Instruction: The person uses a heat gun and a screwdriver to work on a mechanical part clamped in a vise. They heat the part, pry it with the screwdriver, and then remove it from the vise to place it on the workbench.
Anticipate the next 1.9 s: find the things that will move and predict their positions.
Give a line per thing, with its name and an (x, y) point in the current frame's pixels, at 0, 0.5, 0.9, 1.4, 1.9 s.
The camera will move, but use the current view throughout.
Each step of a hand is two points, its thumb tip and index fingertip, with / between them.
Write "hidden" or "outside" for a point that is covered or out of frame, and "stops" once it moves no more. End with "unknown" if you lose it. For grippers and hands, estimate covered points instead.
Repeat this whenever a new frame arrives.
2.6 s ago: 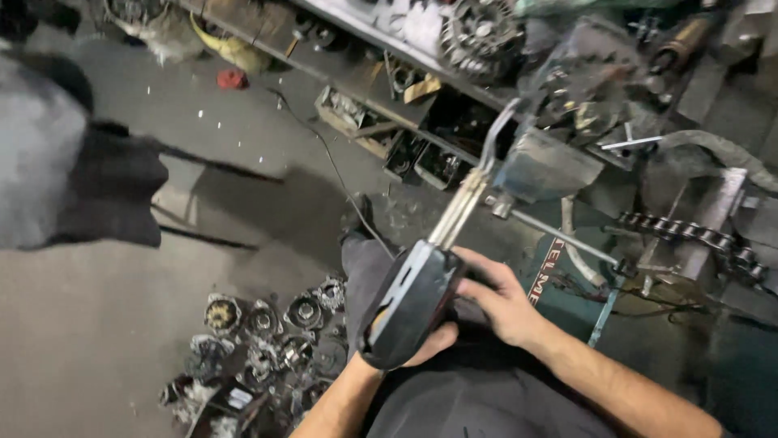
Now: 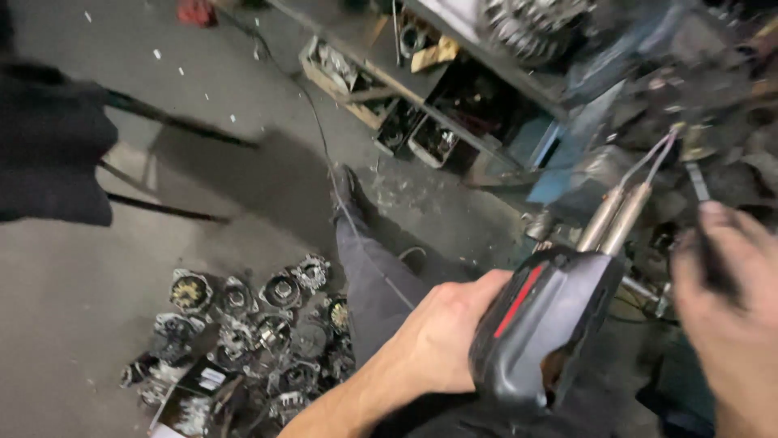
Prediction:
black soldering gun with red label: (553, 316) (590, 307) (624, 304) (630, 295) (634, 287)
black-handled screwdriver: (710, 241) (628, 217) hidden hidden hidden
left hand: (532, 363)/(529, 289) (577, 363)/(530, 309) (565, 357)/(537, 303) (577, 350)/(544, 303) (588, 352)/(552, 298)
right hand: (688, 247)/(700, 232) (617, 246)/(625, 206) (602, 239)/(610, 195) (605, 229)/(638, 176) (619, 224)/(639, 175)

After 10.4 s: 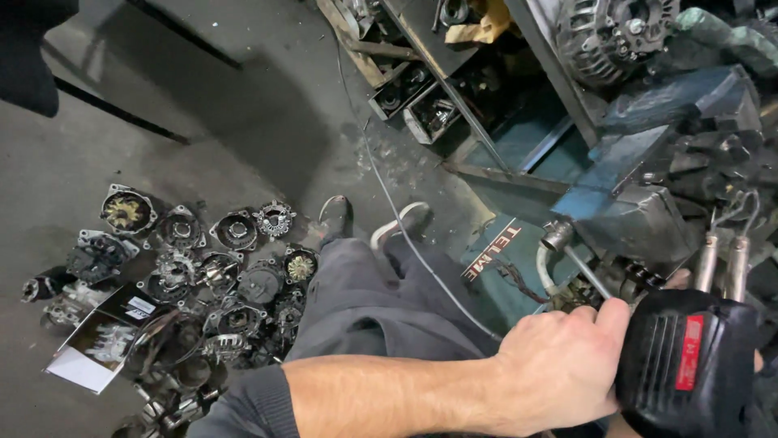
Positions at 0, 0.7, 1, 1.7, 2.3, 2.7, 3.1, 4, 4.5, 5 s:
black soldering gun with red label: (693, 353) (678, 360) (674, 364) (664, 366) (676, 365) (677, 366) (672, 369) (563, 370) (518, 328) (562, 335)
black-handled screwdriver: hidden hidden hidden hidden hidden (687, 283) (676, 302) (649, 345) (773, 318) outside
left hand: (621, 393)/(600, 328) (608, 391)/(598, 327) (611, 398)/(591, 332) (606, 390)/(586, 329) (608, 400)/(594, 332) (607, 400)/(597, 329) (610, 399)/(594, 333) (559, 410)/(558, 339) (523, 355)/(519, 300) (574, 378)/(557, 311)

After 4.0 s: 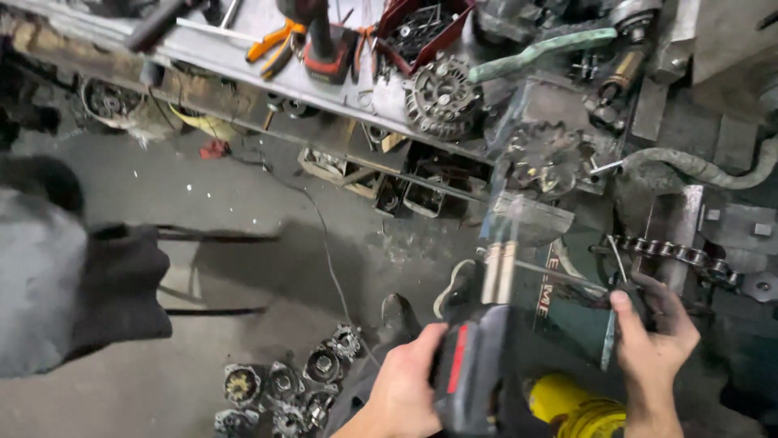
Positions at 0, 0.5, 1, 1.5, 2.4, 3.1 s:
black soldering gun with red label: (477, 359) (441, 337) (470, 328) (467, 318) (413, 250) outside
black-handled screwdriver: (632, 292) (674, 227) (628, 210) (636, 204) (638, 159) (533, 71)
left hand: (481, 395)/(465, 334) (452, 357)/(436, 313) (492, 362)/(462, 310) (480, 342)/(457, 299) (419, 281)/(384, 236) outside
right hand: (619, 296)/(637, 282) (661, 235)/(683, 212) (633, 230)/(633, 200) (639, 227)/(638, 195) (651, 174)/(648, 155) (540, 88)/(543, 56)

